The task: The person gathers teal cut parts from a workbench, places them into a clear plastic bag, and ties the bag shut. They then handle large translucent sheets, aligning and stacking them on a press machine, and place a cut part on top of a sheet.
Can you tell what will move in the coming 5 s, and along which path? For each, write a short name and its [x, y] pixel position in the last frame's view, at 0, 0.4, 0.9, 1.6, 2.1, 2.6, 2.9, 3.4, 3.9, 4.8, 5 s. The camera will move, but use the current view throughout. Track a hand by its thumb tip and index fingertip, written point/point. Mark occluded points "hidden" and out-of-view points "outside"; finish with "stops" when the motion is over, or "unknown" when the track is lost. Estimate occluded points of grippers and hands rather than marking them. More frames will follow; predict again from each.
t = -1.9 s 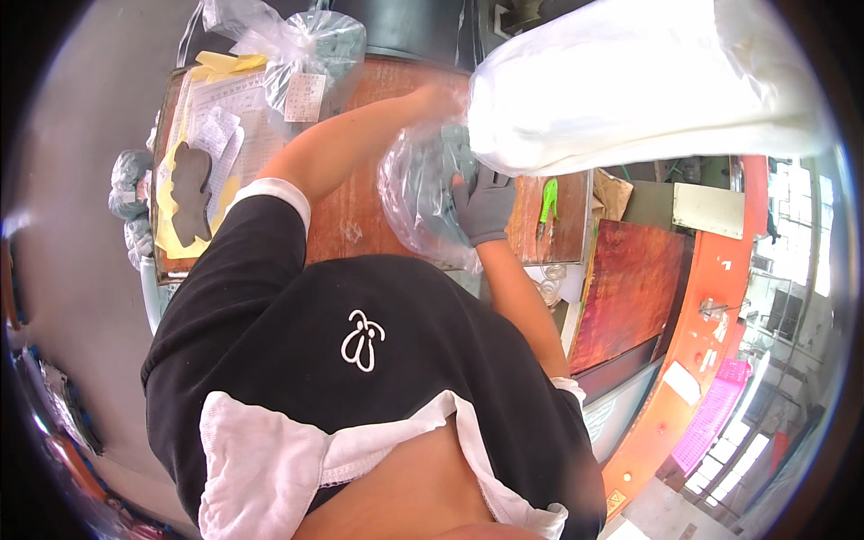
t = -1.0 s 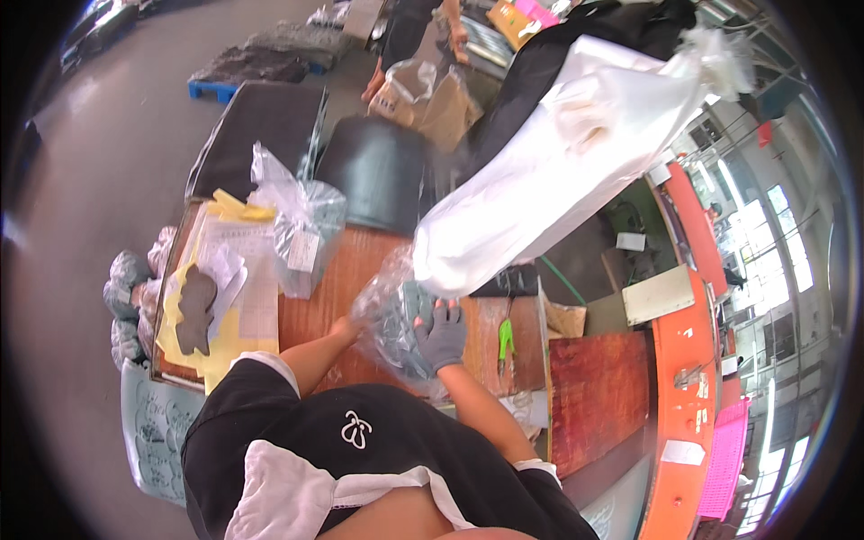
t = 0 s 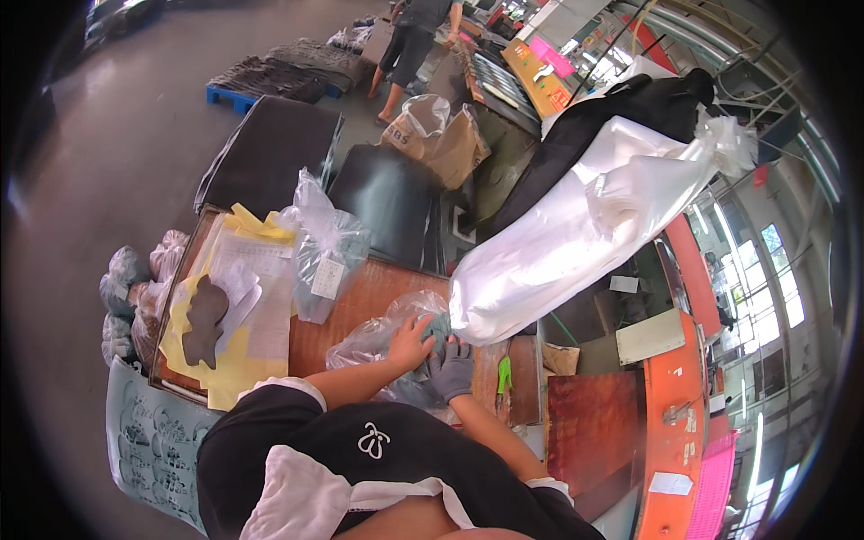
clear plastic bag of teal cut parts: [402, 354] [400, 353] [413, 350] [410, 370] [439, 370] [445, 370] [440, 377] [441, 373] [448, 375] [419, 377] [429, 374]
left hand: [431, 341]/[428, 317] [425, 335]/[424, 317] [385, 343]/[386, 349] [379, 326]/[385, 330] [400, 328]/[401, 333] [413, 348]/[412, 352] [372, 345]/[373, 349] [408, 352]/[408, 344] [423, 352]/[422, 345] [438, 342]/[414, 327] [445, 353]/[431, 331]
right hand: [433, 355]/[452, 338] [424, 348]/[445, 333] [416, 356]/[445, 335] [433, 355]/[458, 337] [470, 357]/[479, 345] [472, 367]/[463, 366] [477, 368]/[470, 365] [478, 367]/[470, 367] [482, 363]/[472, 363] [422, 357]/[403, 352] [426, 359]/[409, 357]

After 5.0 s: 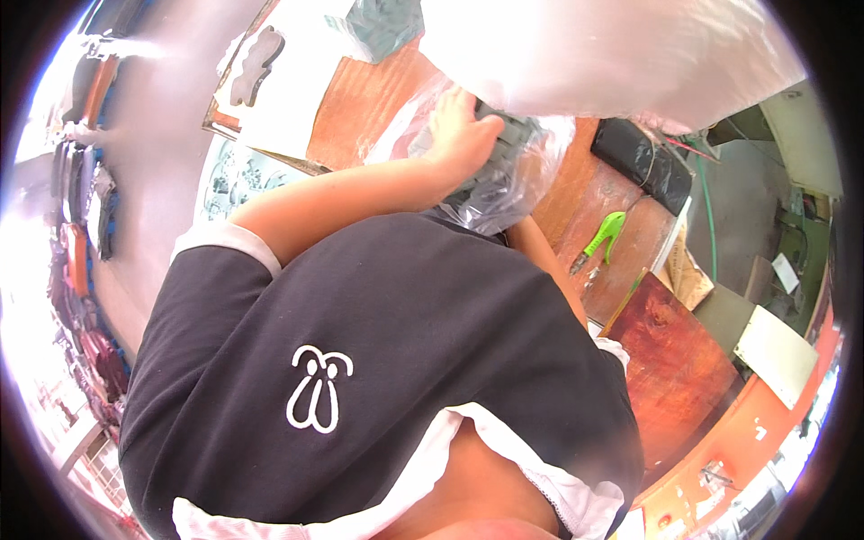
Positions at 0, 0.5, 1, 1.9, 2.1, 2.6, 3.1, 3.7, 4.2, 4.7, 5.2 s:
clear plastic bag of teal cut parts: [483, 159] [507, 151] [508, 153] [501, 147] [506, 149] [508, 143] [518, 141] [501, 158] [487, 173] [493, 178] [488, 154]
left hand: [492, 122]/[486, 86] [516, 163]/[521, 121] [522, 168]/[526, 127] [524, 168]/[529, 126] [525, 168]/[529, 127] [529, 171]/[535, 131] [528, 168]/[533, 129] [521, 163]/[529, 123] [509, 163]/[540, 128] [534, 173]/[582, 156] [600, 43]/[610, 49]
right hand: [503, 146]/[484, 136] [560, 154]/[543, 143] [621, 140]/[626, 145] [561, 123]/[569, 110] [650, 192]/[649, 203] [587, 120]/[611, 120] [648, 122]/[662, 130] [662, 215]/[662, 193] [479, 234]/[465, 233] [528, 317]/[521, 297] [482, 342]/[465, 335]

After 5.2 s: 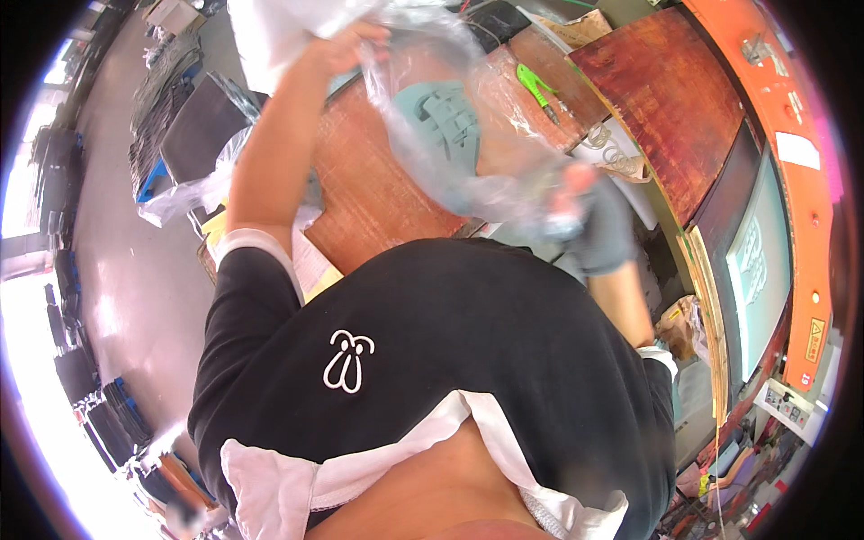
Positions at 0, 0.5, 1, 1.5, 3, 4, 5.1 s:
clear plastic bag of teal cut parts: [445, 132] [433, 150] [378, 231] [401, 210] [383, 208] [380, 212] [374, 195]
left hand: [381, 31]/[386, 26] [303, 59]/[302, 36] [277, 387]/[258, 381] [334, 430]/[314, 411] [385, 242]/[383, 228] [369, 204]/[350, 191] [320, 198]/[328, 205]
right hand: [580, 177]/[571, 186] [595, 159]/[601, 162] [667, 208]/[665, 186] [418, 188]/[415, 181] [423, 181]/[419, 188] [367, 180]/[358, 173] [354, 161]/[353, 166]

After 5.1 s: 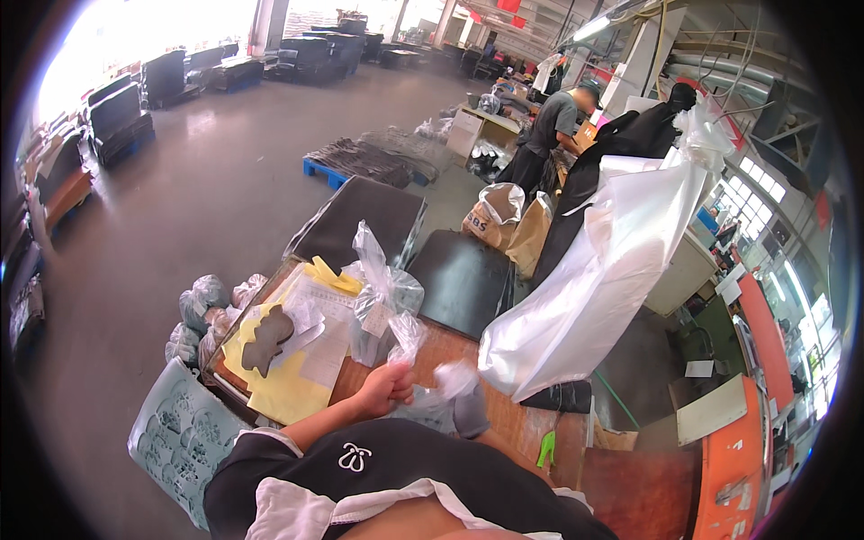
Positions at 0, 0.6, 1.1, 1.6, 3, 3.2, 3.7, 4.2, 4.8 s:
clear plastic bag of teal cut parts: [429, 405] [425, 405] [414, 411] [413, 400] [407, 412] [409, 410] [397, 406] [406, 411] [405, 411]
left hand: [409, 370]/[406, 378] [445, 386]/[440, 397] [437, 412]/[444, 398] [444, 389]/[433, 374] [373, 413]/[368, 406] [384, 415]/[379, 390] [406, 432]/[414, 398] [413, 413]/[415, 401] [414, 397]/[404, 397]
right hand: [447, 382]/[441, 382] [445, 401]/[455, 395] [446, 399]/[442, 380] [444, 394]/[436, 395] [489, 401]/[490, 403] [514, 395]/[506, 392] [426, 431]/[435, 393] [442, 404]/[435, 397] [439, 413]/[433, 404]

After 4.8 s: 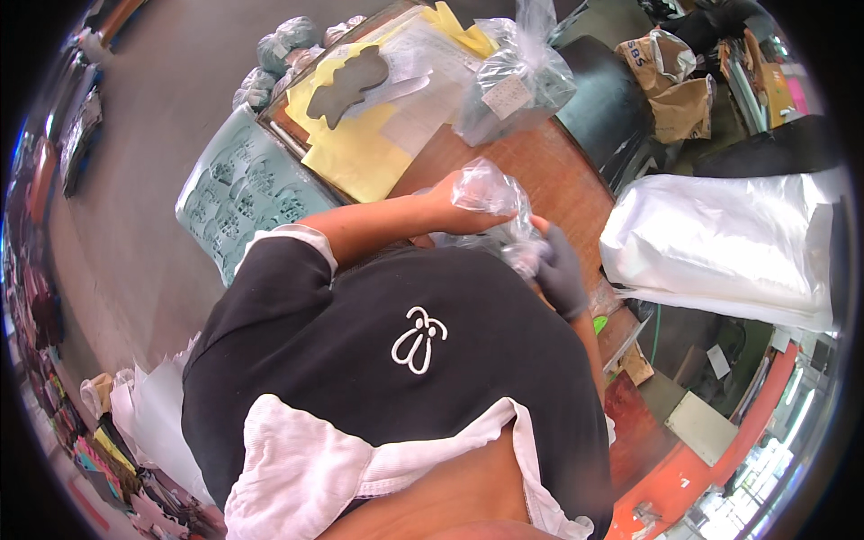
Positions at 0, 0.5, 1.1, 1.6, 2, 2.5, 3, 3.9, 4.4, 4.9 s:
clear plastic bag of teal cut parts: [493, 227] [498, 218] [543, 169] [545, 174] stops
dark grey sole-shaped cut piece: [347, 85] [347, 85] [354, 78] [359, 63] [402, 60] [388, 61] stops
left hand: [514, 218]/[500, 210] [450, 191]/[445, 201] [361, 109]/[332, 75] [348, 95]/[339, 59] [371, 81]/[388, 46] [354, 149]/[358, 142] [350, 121]/[354, 105] [360, 118]/[357, 118] stops
right hand: [532, 251]/[528, 232] [560, 222]/[546, 211] [603, 168]/[597, 168] [586, 179]/[577, 181] [577, 191]/[573, 178] [571, 192]/[572, 176] [569, 195]/[565, 196] [566, 195]/[561, 196] [565, 199]/[564, 189] [567, 197]/[566, 188]

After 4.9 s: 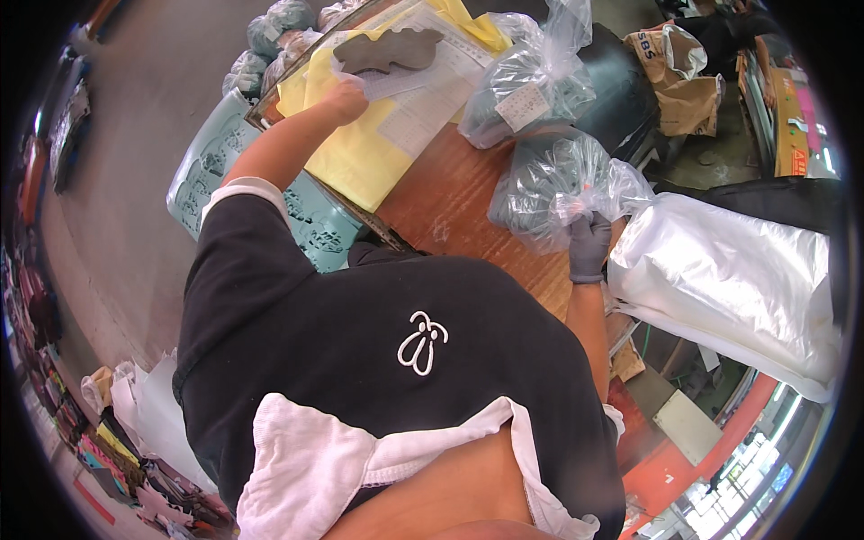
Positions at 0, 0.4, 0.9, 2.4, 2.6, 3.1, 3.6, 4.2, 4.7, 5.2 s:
clear plastic bag of teal cut parts: [558, 189] [558, 188] [557, 189] [568, 166] [568, 166] [568, 166] [568, 166] [568, 166] [568, 166] [566, 183]
small white paper slip: hidden hidden hidden hidden hidden hidden [353, 81] [346, 83] [337, 39] [488, 100]
left hand: [353, 111]/[350, 111] [357, 114]/[352, 114] [346, 93]/[343, 91] [347, 74]/[346, 73] [343, 70]/[343, 68] [348, 110]/[344, 104] [353, 112]/[351, 89] [349, 98]/[347, 93] [322, 50]/[315, 48] [453, 109]/[449, 102]
right hand: [575, 212]/[575, 201] [575, 210]/[572, 203] [576, 210]/[575, 195] [403, 196]/[391, 161] [403, 195]/[390, 160] [405, 192]/[393, 162] [409, 195]/[399, 165] [394, 136]/[392, 117] [399, 152]/[396, 128] [545, 176]/[561, 160]

